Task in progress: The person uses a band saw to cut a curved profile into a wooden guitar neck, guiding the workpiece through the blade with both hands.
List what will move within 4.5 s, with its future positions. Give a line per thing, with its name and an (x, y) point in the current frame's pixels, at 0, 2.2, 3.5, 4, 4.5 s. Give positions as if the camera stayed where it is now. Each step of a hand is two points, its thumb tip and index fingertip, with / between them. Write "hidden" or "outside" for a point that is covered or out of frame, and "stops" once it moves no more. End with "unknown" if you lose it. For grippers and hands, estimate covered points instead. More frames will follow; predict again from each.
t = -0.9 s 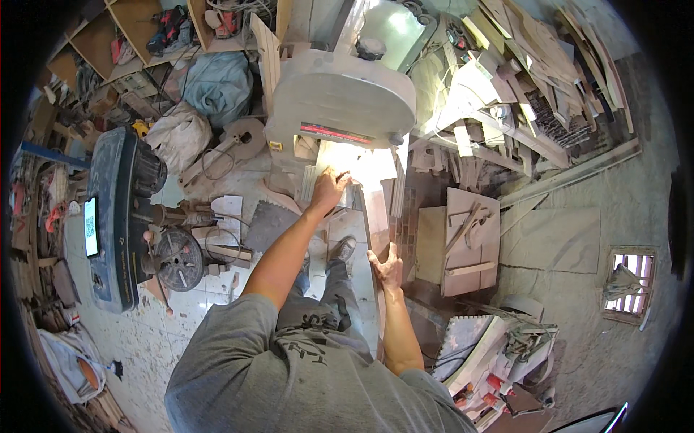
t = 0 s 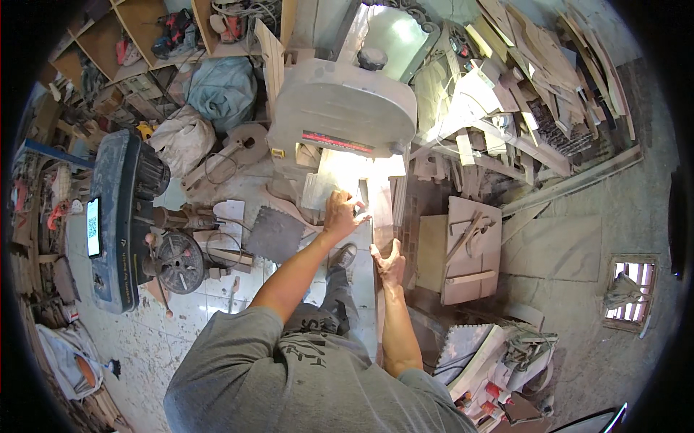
right hand: (371, 247)/(396, 239) (381, 245)/(404, 234) (383, 244)/(406, 233) stops

